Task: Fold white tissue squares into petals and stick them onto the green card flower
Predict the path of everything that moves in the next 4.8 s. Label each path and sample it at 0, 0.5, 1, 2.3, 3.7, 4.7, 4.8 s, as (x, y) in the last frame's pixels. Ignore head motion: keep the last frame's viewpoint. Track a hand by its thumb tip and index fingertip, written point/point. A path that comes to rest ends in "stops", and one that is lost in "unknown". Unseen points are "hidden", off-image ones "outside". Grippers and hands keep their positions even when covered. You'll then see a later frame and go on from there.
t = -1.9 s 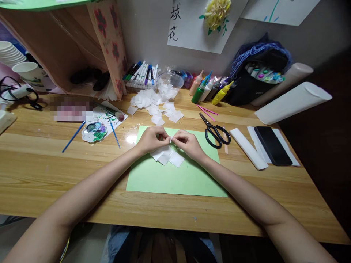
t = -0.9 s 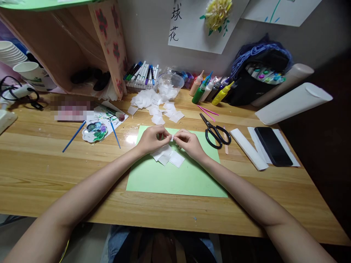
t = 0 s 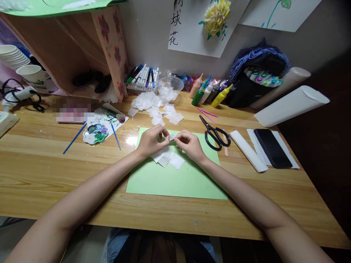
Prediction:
white tissue square: (172, 137) (174, 135) (170, 139) (178, 120) stops
layered white tissue square: (177, 161) (177, 161) (177, 161) (177, 161) (175, 142) (170, 142) (171, 142)
left hand: (168, 137)/(167, 138) (169, 134)/(166, 134) (169, 137)/(164, 139) (157, 124)/(156, 117) (170, 134)/(170, 143) (169, 135)/(162, 142) (169, 134)/(162, 142)
right hand: (173, 139)/(175, 143) (175, 138)/(175, 141) (170, 143)/(173, 142) (180, 126)/(181, 118) (179, 140)/(177, 139) (181, 128)/(182, 125) (181, 129)/(182, 127)

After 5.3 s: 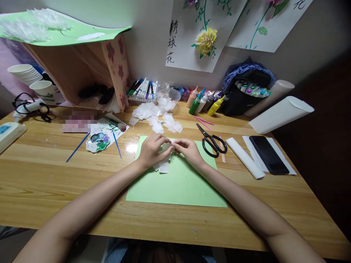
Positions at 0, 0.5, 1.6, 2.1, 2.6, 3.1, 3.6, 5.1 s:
thin white tissue square: (172, 143) (171, 145) (170, 146) (170, 147) (172, 145) (170, 143) (177, 130) (178, 128)
left hand: (172, 147)/(170, 144) (168, 145)/(166, 145) (168, 145)/(166, 146) (169, 145)/(166, 147) (172, 147)/(169, 144) (166, 140)/(164, 143) (157, 131)/(156, 125) (169, 144)/(166, 148)
right hand: (172, 144)/(172, 145) (172, 145)/(168, 146) (170, 148)/(167, 147) (171, 148)/(168, 147) (173, 145)/(173, 138) (174, 144)/(177, 139) (178, 138)/(176, 131) (173, 147)/(172, 146)

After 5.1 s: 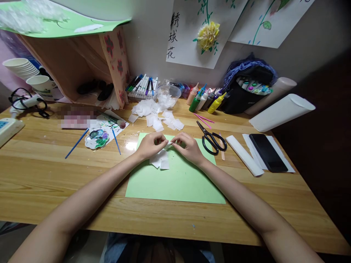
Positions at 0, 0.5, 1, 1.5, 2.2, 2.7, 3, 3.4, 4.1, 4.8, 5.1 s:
layered white tissue square: (169, 145) (169, 143) (161, 131) (170, 136) (172, 140) (164, 133) (166, 131) (169, 136) (170, 142) stops
thin white tissue square: hidden hidden (178, 137) (180, 124) (180, 124) hidden hidden hidden hidden hidden hidden
left hand: (168, 141)/(165, 145) (169, 141)/(167, 144) (155, 128)/(155, 133) (167, 136)/(164, 139) (171, 143)/(168, 145) (161, 132)/(158, 135) (164, 133)/(161, 136) (170, 140)/(169, 142) (169, 143)/(166, 144) stops
right hand: (173, 144)/(171, 143) (173, 146)/(172, 146) (180, 135)/(182, 134) (175, 138)/(178, 132) (171, 145)/(172, 146) (184, 129)/(185, 133) (185, 130)/(188, 125) (171, 142)/(168, 145) (169, 143)/(166, 147) stops

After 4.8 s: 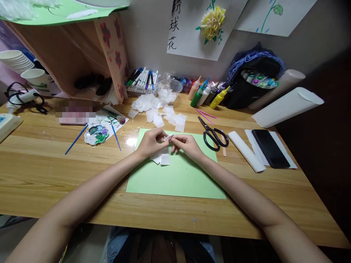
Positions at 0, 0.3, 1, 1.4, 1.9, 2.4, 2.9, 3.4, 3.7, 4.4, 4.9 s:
layered white tissue square: (170, 139) (170, 139) (171, 138) (170, 139) (171, 138) (168, 134) (160, 125) (164, 128) (170, 131) (173, 135) (172, 137)
left hand: (170, 140)/(167, 140) (171, 140)/(167, 140) (171, 138)/(169, 140) (171, 142)/(172, 139) (168, 138)/(168, 140) (162, 131)/(160, 135) (155, 127)/(154, 131) (160, 127)/(158, 131) (166, 131)/(166, 133) (169, 137)/(170, 135) (169, 138)/(166, 141)
right hand: (170, 139)/(166, 142) (170, 140)/(168, 143) (171, 139)/(168, 141) (171, 139)/(169, 142) (171, 141)/(168, 141) (172, 138)/(172, 142) (178, 134)/(177, 137) (185, 128)/(190, 118) (173, 140)/(169, 138) (172, 140)/(168, 139) (172, 141)/(169, 144)

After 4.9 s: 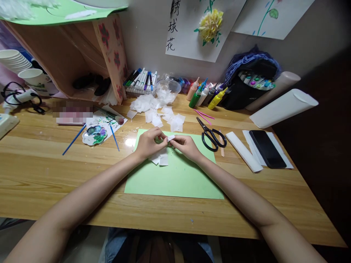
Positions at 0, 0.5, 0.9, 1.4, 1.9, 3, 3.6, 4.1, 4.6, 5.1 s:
left hand: (167, 139)/(165, 141) (167, 139)/(163, 142) (167, 139)/(164, 141) (171, 141)/(169, 140) (169, 142)/(168, 141) (169, 140)/(169, 138) (164, 133)/(163, 135) (159, 130)/(159, 132) (154, 124)/(155, 121) (170, 139)/(169, 138)

